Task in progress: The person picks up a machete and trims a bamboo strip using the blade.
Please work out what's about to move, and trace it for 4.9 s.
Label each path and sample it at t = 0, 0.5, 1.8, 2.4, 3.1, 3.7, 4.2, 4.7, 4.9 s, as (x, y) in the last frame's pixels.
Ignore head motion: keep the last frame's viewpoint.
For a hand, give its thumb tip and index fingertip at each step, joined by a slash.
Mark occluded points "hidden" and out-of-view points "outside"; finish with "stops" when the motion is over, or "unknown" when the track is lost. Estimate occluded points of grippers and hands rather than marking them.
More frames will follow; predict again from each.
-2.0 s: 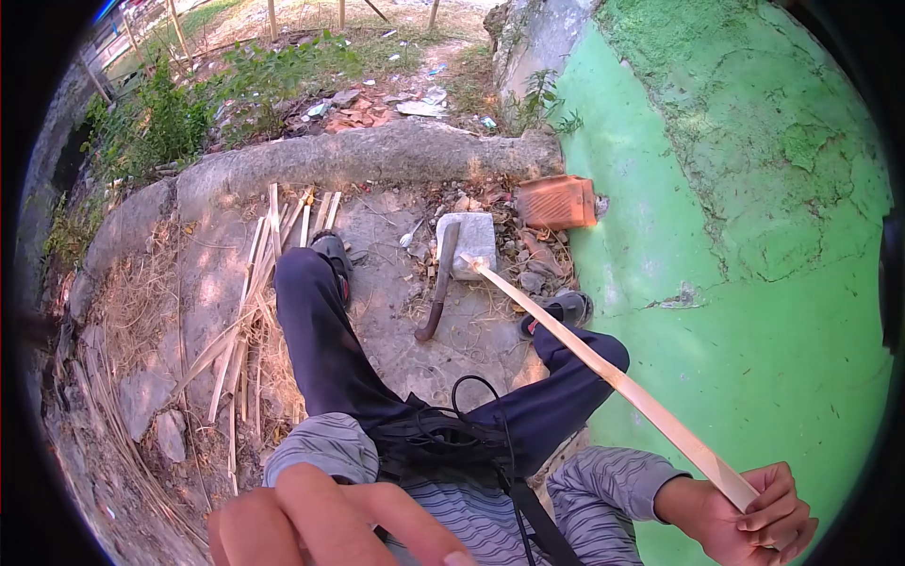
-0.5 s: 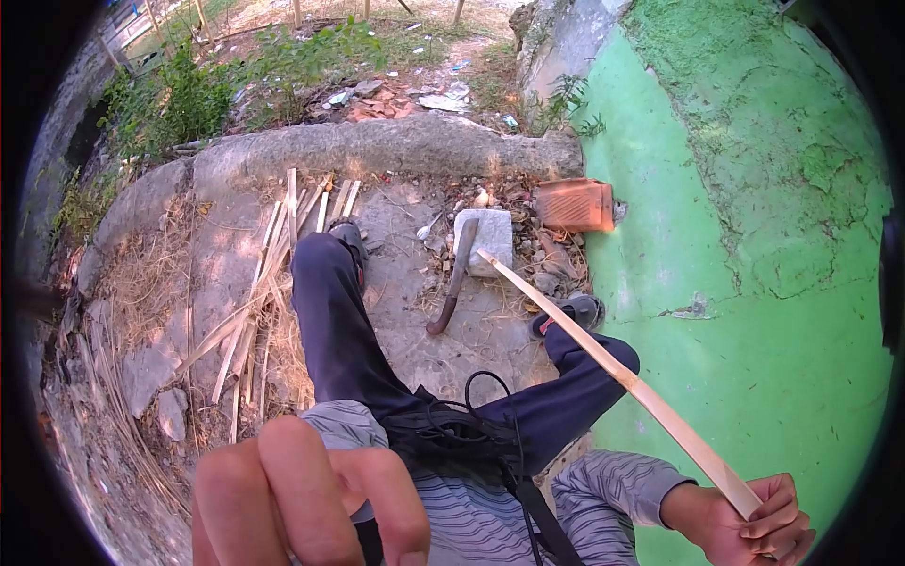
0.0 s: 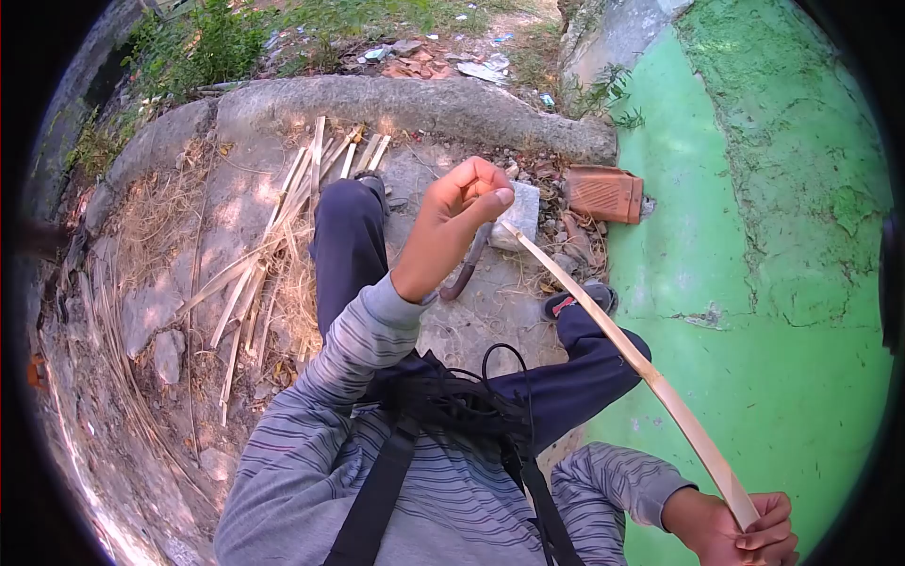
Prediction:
machete with dark handle: (477, 249) (477, 249) (477, 249) (477, 249) (477, 249) (477, 249) (487, 226) (488, 216) (491, 213)
long pale bamboo strip: (645, 369) (641, 367) hidden (640, 372) (644, 373) (649, 371) (656, 359) (666, 354) (666, 356)
left hand: (505, 197)/(504, 195) (472, 246)/(472, 238) (456, 277)/(462, 268) (456, 283)/(457, 275) (452, 291)/(460, 281) (456, 307)/(447, 296) (471, 302)/(455, 280) (472, 289)/(461, 274) (471, 283)/(464, 277)

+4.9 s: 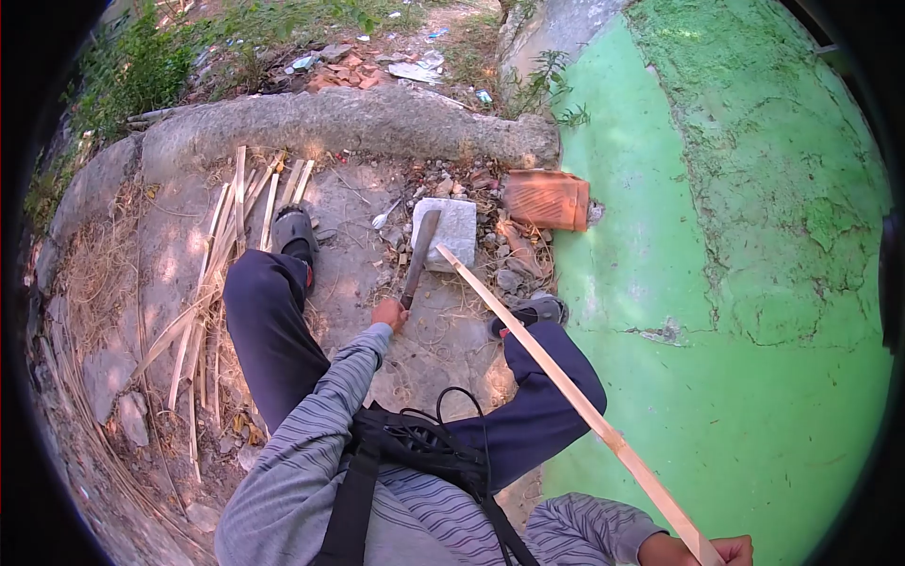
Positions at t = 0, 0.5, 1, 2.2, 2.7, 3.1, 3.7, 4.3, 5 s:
machete with dark handle: (417, 260) (417, 266) (416, 262) (414, 257) (446, 297) (479, 335) (493, 333) (457, 302) (463, 296)
long pale bamboo strip: (612, 439) (610, 446) (614, 437) (609, 441) (608, 483) (605, 499) (609, 477) (602, 476) (609, 464)
left hand: (409, 321)/(401, 314) (402, 327)/(396, 322) (418, 332)/(397, 313) (413, 302)/(401, 306) (422, 324)/(411, 329) (438, 360)/(427, 357) (444, 364)/(429, 357) (413, 337)/(403, 334) (411, 331)/(401, 328)

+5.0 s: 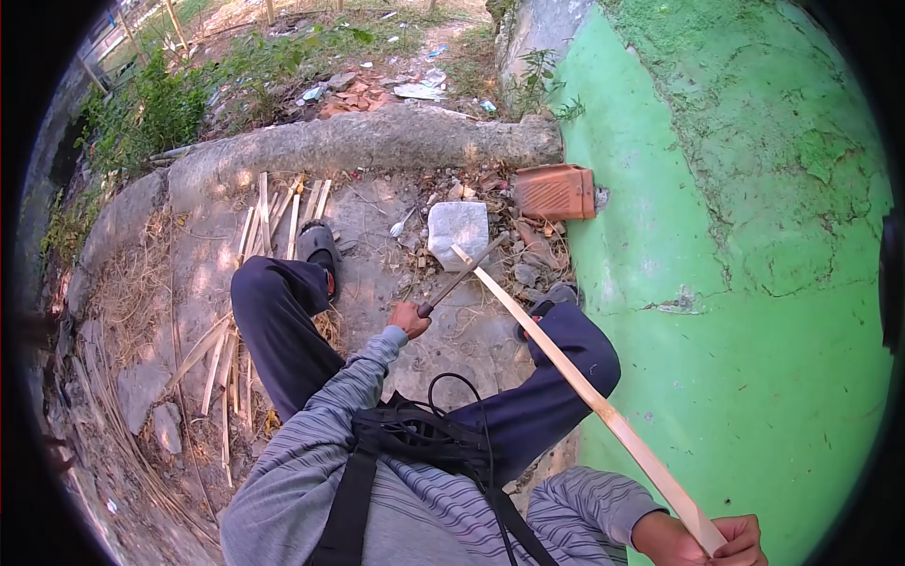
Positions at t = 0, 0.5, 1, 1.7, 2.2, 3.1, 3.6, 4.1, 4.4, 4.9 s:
machete with dark handle: (464, 273) (487, 289) (477, 282) (468, 278) (537, 312) (462, 270) (462, 269) (512, 292) (460, 269) (461, 270)
left hand: (427, 320)/(418, 319) (443, 329)/(434, 327) (435, 325)/(427, 322) (428, 319)/(421, 316) (468, 344)/(462, 338) (427, 314)/(420, 312) (423, 315)/(418, 312) (456, 325)/(452, 320) (421, 311)/(415, 308) (432, 315)/(424, 314)

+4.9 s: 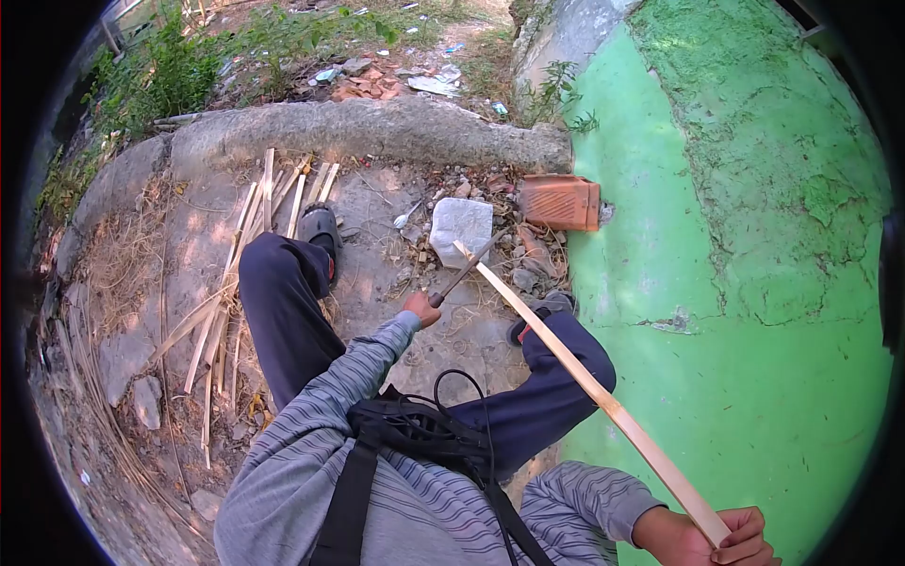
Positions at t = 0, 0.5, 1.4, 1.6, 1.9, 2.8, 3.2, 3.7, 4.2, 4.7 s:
machete with dark handle: (467, 269) (466, 269) (465, 268) (465, 268) (466, 268) (469, 265) (482, 283) (511, 277) (495, 283) (507, 276)
long pale bamboo strip: (608, 403) (604, 409) (597, 411) (597, 412) (599, 412) (609, 412) (616, 422) stops
left hand: (434, 311)/(425, 310) (429, 310)/(421, 306) (432, 314)/(420, 309) (432, 315)/(420, 309) (433, 315)/(420, 310) (466, 313)/(451, 313) (490, 310)/(476, 309) (486, 331)/(475, 326) (475, 333)/(467, 330) (475, 337)/(465, 331)

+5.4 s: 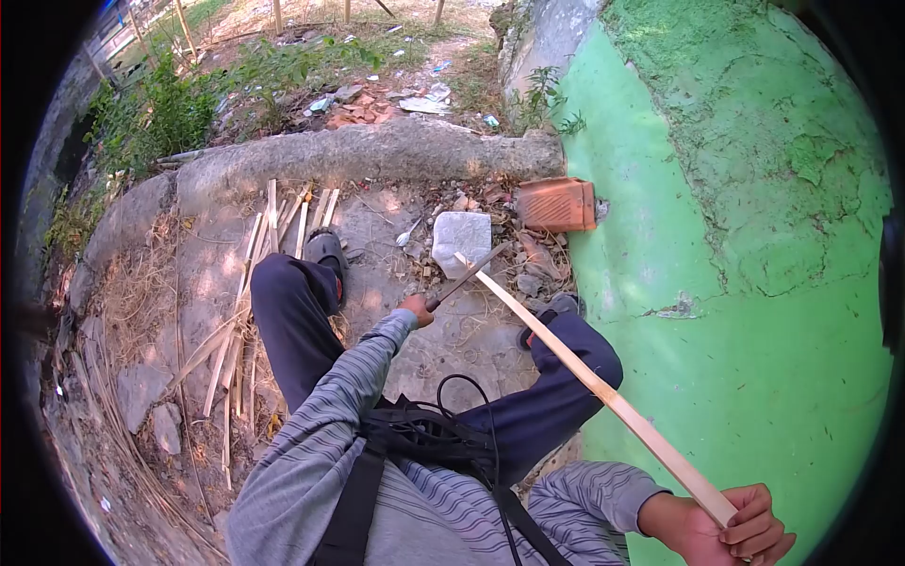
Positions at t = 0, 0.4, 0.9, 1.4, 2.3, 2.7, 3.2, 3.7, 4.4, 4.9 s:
machete with dark handle: (467, 275) (470, 276) (463, 274) (460, 267) (465, 266) (458, 263) (460, 268) (461, 300) (454, 308) (453, 303)
long pale bamboo strip: (605, 392) (606, 390) (596, 390) (617, 332) (639, 317) (607, 269) (619, 300) (598, 324) (596, 308) (600, 303)
left hand: (429, 316)/(423, 312) (446, 324)/(439, 322) (443, 321)/(437, 322) (439, 317)/(430, 319) (445, 315)/(437, 315) (433, 307)/(429, 308) (441, 315)/(434, 316) (438, 343)/(431, 342) (421, 343)/(412, 337) (435, 340)/(423, 341)

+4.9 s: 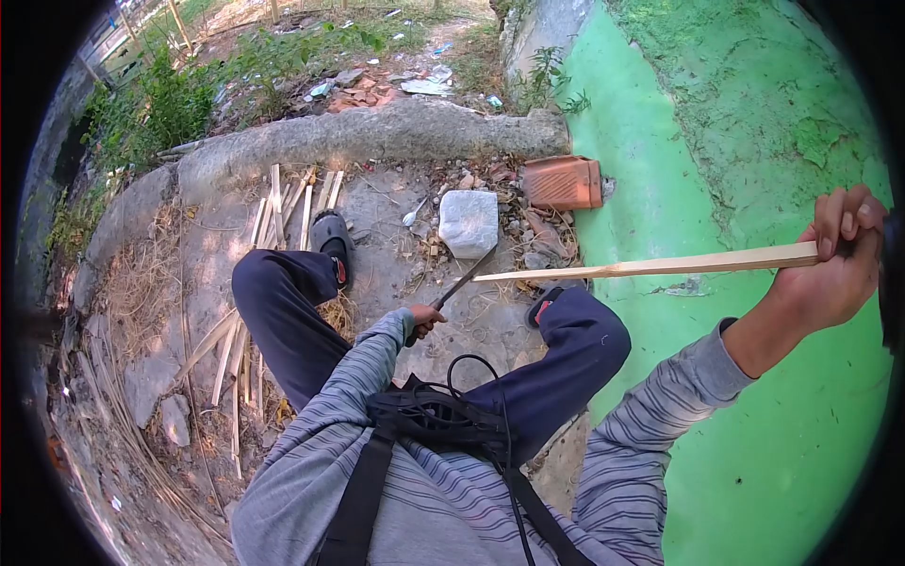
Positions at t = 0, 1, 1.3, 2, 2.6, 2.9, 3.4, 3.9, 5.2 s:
machete with dark handle: (462, 280) (464, 280) (469, 280) (464, 297) (469, 290) (485, 283) (461, 300) (464, 293) (427, 287)
long pale bamboo strip: (618, 269) (629, 294) (634, 293) (636, 301) (637, 293) (640, 290) (637, 310) (639, 296) (623, 284)
left hand: (444, 318)/(433, 320) (448, 310)/(441, 319) (452, 318)/(441, 322) (433, 335)/(425, 330) (446, 331)/(436, 328) (462, 323)/(446, 325) (437, 333)/(430, 327) (441, 327)/(431, 324) (411, 326)/(401, 317)
right hand: (861, 214)/(856, 210) (860, 276)/(859, 283) (857, 272)/(857, 275) (856, 270)/(851, 290) (859, 263)/(852, 279) (870, 264)/(859, 280) (874, 278)/(857, 298) (855, 262)/(853, 268) (844, 265)/(841, 288)

